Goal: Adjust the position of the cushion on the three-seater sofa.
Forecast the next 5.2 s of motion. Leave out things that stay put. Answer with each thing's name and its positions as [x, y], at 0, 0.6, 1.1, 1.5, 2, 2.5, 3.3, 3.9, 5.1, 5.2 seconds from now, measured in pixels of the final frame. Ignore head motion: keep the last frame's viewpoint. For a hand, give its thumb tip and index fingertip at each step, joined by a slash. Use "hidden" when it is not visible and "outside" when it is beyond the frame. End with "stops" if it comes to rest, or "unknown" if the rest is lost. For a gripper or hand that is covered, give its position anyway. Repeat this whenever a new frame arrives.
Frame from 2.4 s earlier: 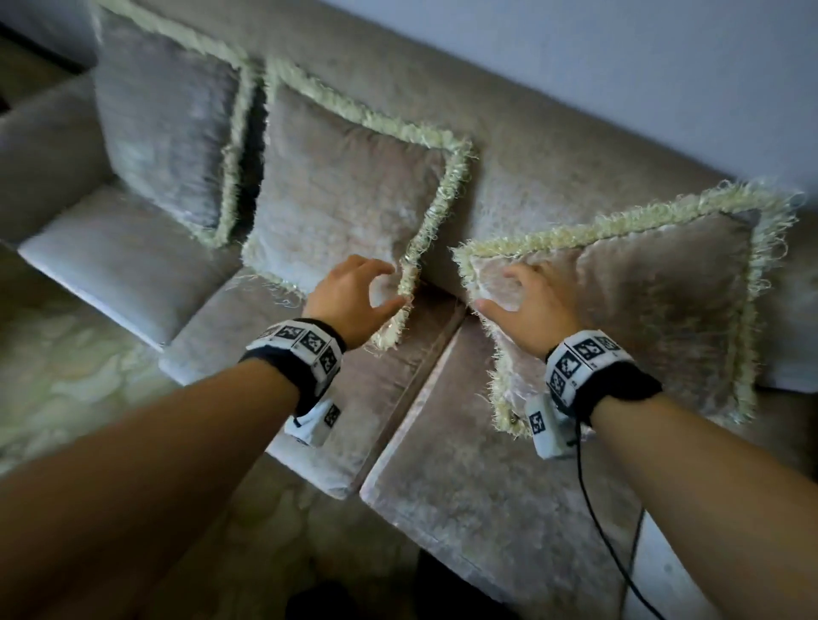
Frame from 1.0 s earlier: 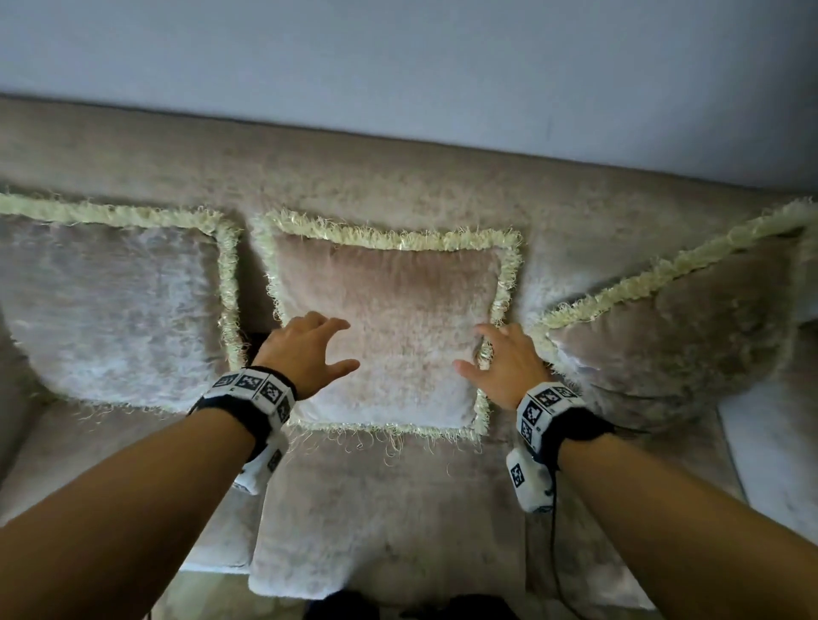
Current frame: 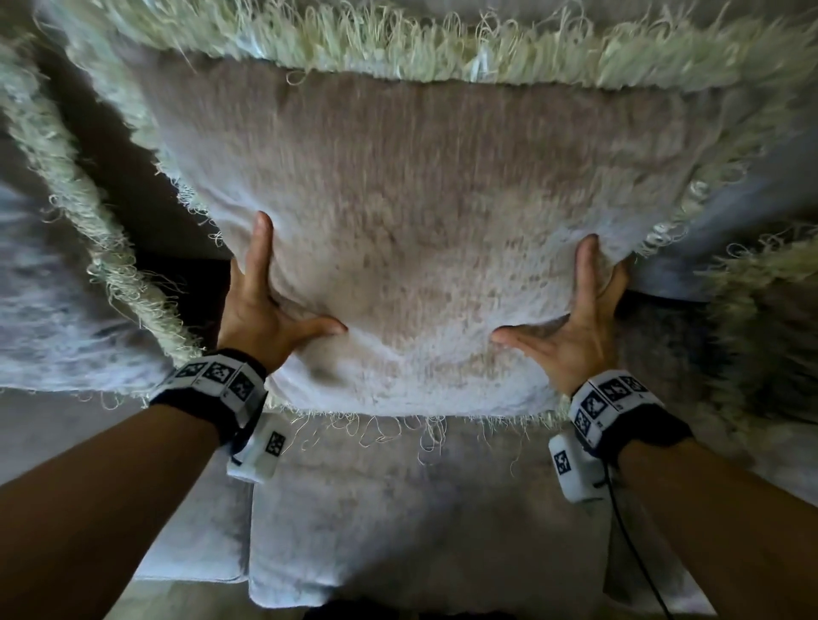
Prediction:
pinkish-beige fringed velvet cushion: [428, 230] [458, 217] [484, 218] [468, 205] [497, 258] stops
grey-beige fringed velvet cushion: [58, 281] [58, 281] [58, 281] [58, 281] [58, 281] [58, 281] [58, 281] [58, 281] outside outside
left hand: [343, 326]/[257, 212] [378, 382]/[211, 317] [431, 338]/[308, 293] [406, 349]/[276, 282] [354, 434]/[341, 307] unknown
right hand: [498, 339]/[589, 236] [622, 339]/[777, 42] [589, 289]/[686, 81] [608, 288]/[696, 134] [592, 489]/[657, 358] unknown

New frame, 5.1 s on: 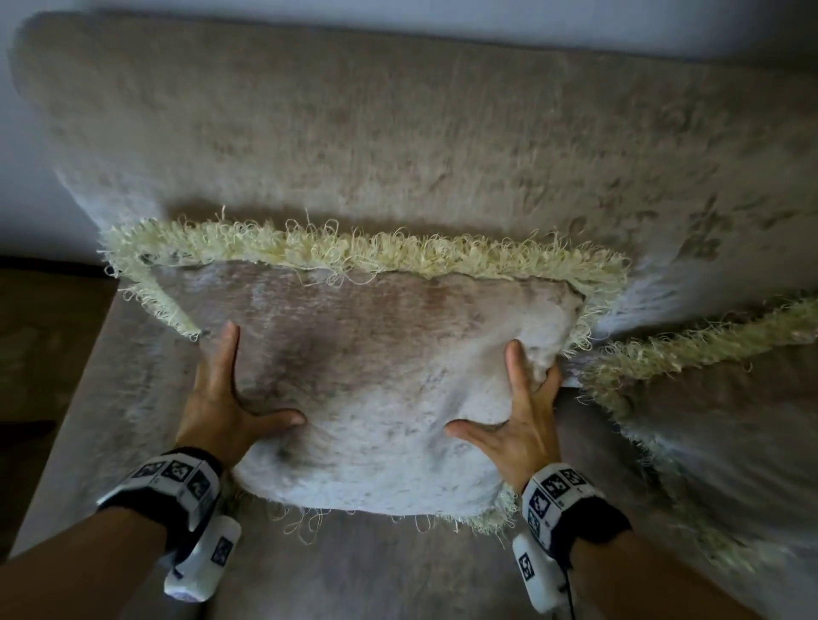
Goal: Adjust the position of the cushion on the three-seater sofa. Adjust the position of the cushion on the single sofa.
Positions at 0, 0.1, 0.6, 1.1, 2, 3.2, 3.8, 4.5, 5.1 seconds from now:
grey-beige fringed velvet cushion: [377, 377] [378, 372] [393, 374] [371, 343] [375, 401] hidden hidden hidden hidden
left hand: [301, 416]/[230, 321] [301, 416]/[229, 323] [312, 454]/[177, 356] [337, 442]/[223, 421] [214, 584]/[189, 480] unknown
right hand: [446, 435]/[509, 343] [445, 439]/[508, 345] [478, 441]/[545, 308] [402, 374]/[384, 230] [461, 543]/[497, 435] unknown

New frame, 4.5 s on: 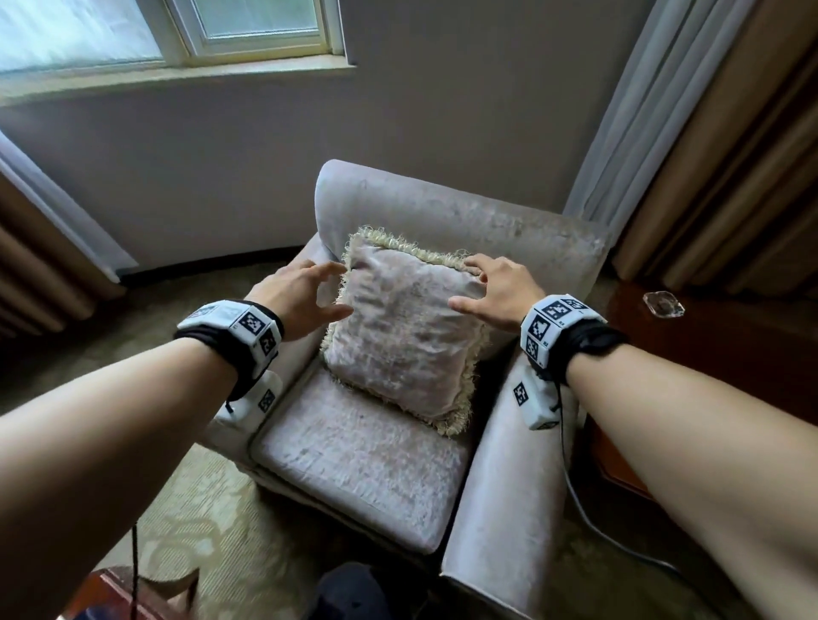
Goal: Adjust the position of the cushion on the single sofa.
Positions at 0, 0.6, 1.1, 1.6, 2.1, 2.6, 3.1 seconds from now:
light grey fringed velvet cushion: [406, 330] [406, 330] [416, 316] [420, 319] [419, 283] [407, 291] [404, 287]
left hand: [352, 310]/[344, 271] [366, 300]/[366, 271] [373, 309]/[373, 277] [377, 315]/[374, 278] [370, 304]/[348, 269] [376, 326]/[341, 305] [368, 315]/[337, 298]
right hand: [447, 300]/[463, 266] [424, 321]/[453, 293] [426, 320]/[470, 298] [425, 330]/[472, 306] [417, 285]/[452, 249] [403, 283]/[417, 245] [414, 277]/[437, 249]

